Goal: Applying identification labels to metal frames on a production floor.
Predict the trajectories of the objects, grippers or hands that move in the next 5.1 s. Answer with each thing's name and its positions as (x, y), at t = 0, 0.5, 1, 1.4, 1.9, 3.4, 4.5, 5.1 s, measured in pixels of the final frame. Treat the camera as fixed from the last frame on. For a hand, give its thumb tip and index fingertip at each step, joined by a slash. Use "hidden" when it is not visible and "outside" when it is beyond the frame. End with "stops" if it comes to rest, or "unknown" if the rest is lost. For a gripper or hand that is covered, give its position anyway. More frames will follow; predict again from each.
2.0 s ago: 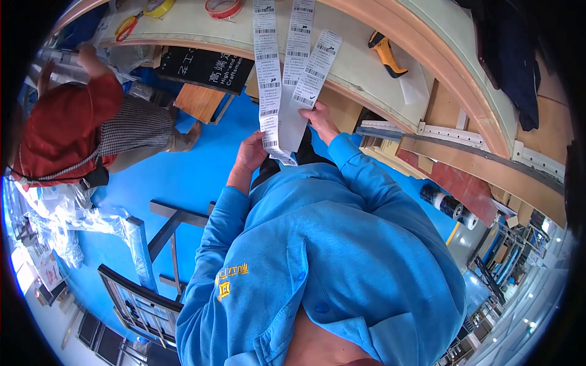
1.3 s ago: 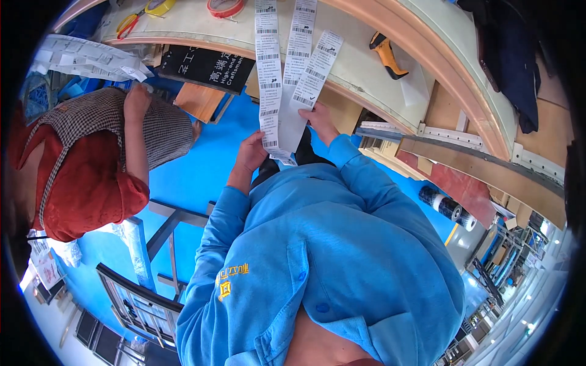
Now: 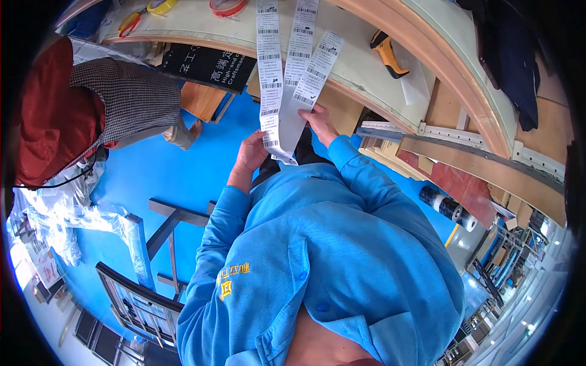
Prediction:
barcode label strip with a blank gap: (298, 64) (297, 64) (297, 64) (297, 63) (296, 64) (292, 73) stops
short barcode label strip with a blank end: (309, 88) (309, 88) (310, 88) (310, 89) (312, 89) (329, 87) (350, 62) (350, 62)

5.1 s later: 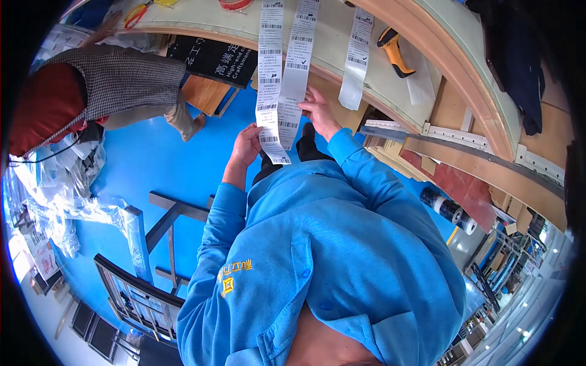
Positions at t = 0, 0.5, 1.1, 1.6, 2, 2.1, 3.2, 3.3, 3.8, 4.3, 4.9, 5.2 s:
left hand: (258, 128)/(266, 123) (265, 129)/(272, 123) (268, 129)/(271, 122) (270, 129)/(272, 116) (271, 129)/(271, 113) (271, 129)/(271, 113) (268, 125)/(272, 114) (267, 124)/(272, 114) (265, 120)/(272, 114) stops

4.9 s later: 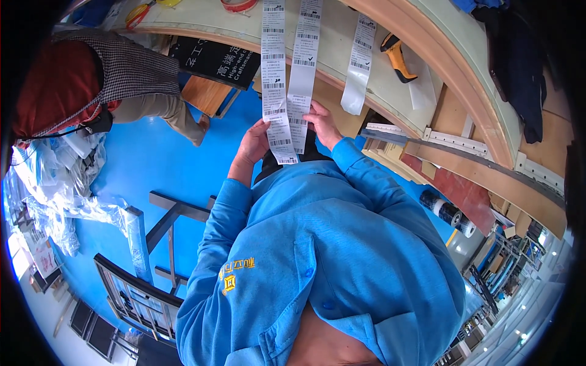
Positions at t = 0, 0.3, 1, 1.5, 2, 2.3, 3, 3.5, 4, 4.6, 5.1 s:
long barcode label strip: (274, 76) (275, 76) (277, 73) (285, 77) (250, 127) (247, 174) (270, 245) (234, 293) (219, 318) stops
barcode label strip with a blank gap: (302, 73) (303, 72) (316, 39) (322, 47) (322, 47) (322, 47) hidden hidden hidden hidden hidden
left hand: (267, 121)/(276, 116) (269, 122)/(278, 115) (269, 121)/(278, 114) (260, 115)/(263, 108) (244, 161)/(245, 154) (261, 204)/(261, 197) (284, 269)/(284, 263) (255, 301)/(256, 295) (245, 327)/(243, 324) (247, 322)/(245, 321) (246, 321)/(240, 322)
right hand: (305, 118)/(301, 100) (303, 117)/(299, 99) (329, 68)/(335, 55) (310, 86)/(300, 86) (268, 85)/(262, 88) (264, 138)/(259, 140) (241, 209)/(235, 208) (209, 287)/(206, 281) (209, 313)/(206, 309) (213, 325)/(210, 322) (218, 323)/(216, 319)

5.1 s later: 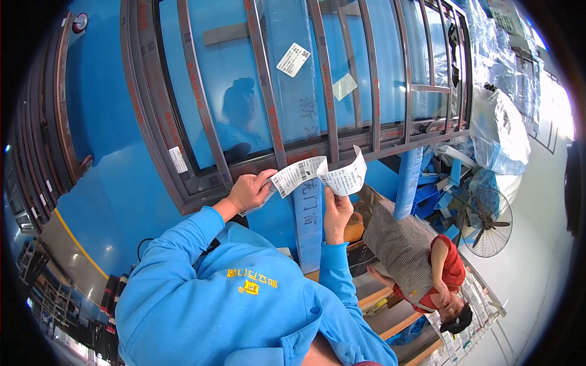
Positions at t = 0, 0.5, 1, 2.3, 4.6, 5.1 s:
long barcode label strip: (319, 168) (318, 177) (317, 180) (292, 232) (285, 227) (284, 228)
left hand: (268, 185)/(275, 172) (269, 184)/(275, 172) (268, 181)/(275, 171) (300, 231)/(312, 216) (281, 213)/(290, 200) (280, 213)/(288, 199)
right hand: (328, 191)/(331, 184) (328, 199)/(332, 193) (330, 205)/(338, 195) (281, 253)/(287, 237) (291, 261)/(293, 254) (291, 262)/(293, 255)

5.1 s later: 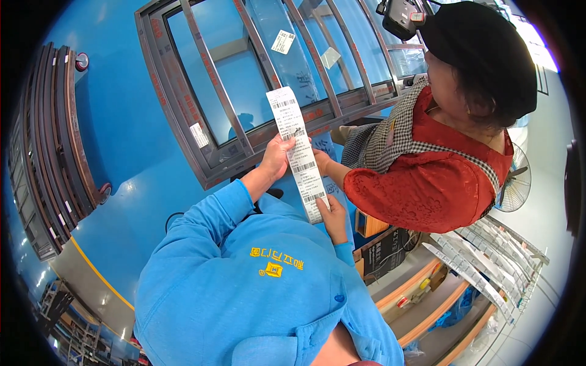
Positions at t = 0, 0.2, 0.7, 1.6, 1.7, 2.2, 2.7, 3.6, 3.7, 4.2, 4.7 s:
long barcode label strip: (301, 160) (299, 157) (427, 247) (379, 342) (376, 349) (366, 363) (387, 353) (395, 343) (393, 341) (397, 333) (404, 328)
left hand: (293, 139)/(298, 129) (290, 136)/(294, 126) (322, 184)/(326, 187) (345, 279)/(346, 275) (342, 289)/(343, 286) (326, 305)/(325, 303) (345, 304)/(344, 302) (357, 294)/(356, 292) (360, 297)/(359, 295) (371, 300)/(369, 297) (371, 295)/(369, 292)
right hand: (318, 202)/(318, 197) (318, 203)/(317, 197) (311, 205)/(313, 203) (335, 287)/(336, 281) (336, 295)/(337, 290) (337, 319)/(342, 319) (362, 319)/(368, 320) (387, 324)/(390, 325) (387, 324)/(389, 322) (349, 321)/(344, 322) (354, 321)/(352, 322)

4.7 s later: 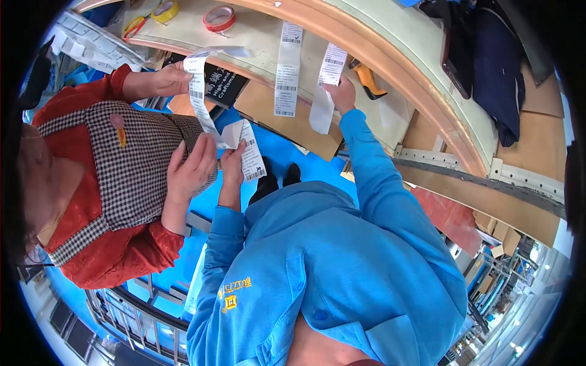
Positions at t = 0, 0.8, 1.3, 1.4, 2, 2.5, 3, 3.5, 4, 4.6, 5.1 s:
long barcode label strip: (201, 110) (181, 107) (165, 121) (165, 121) (165, 121) (165, 121) (165, 121) (165, 121) (165, 121) hidden hidden
short barcode label strip with a blank end: (328, 86) (294, 99) (270, 120) (260, 126) (253, 155) (254, 150) (255, 149) (263, 150) (309, 88) (330, 73) (311, 61)
left hand: (241, 144)/(242, 143) (238, 157)/(236, 151) (245, 159)/(243, 153) (251, 159)/(252, 152) (255, 177)/(258, 175) (251, 180)/(255, 177) (251, 180)/(255, 178) (258, 187)/(261, 185) (261, 189)/(265, 187) (267, 184)/(270, 184) (260, 229)/(264, 228)
right hand: (326, 87)/(335, 79) (300, 122)/(298, 102) (282, 133)/(278, 109) (276, 140)/(270, 116) (264, 148)/(259, 136) (262, 147)/(258, 135) (262, 148)/(257, 136) (270, 142)/(267, 131) (312, 78)/(318, 66) (319, 76)/(317, 63) (252, 111)/(238, 106)

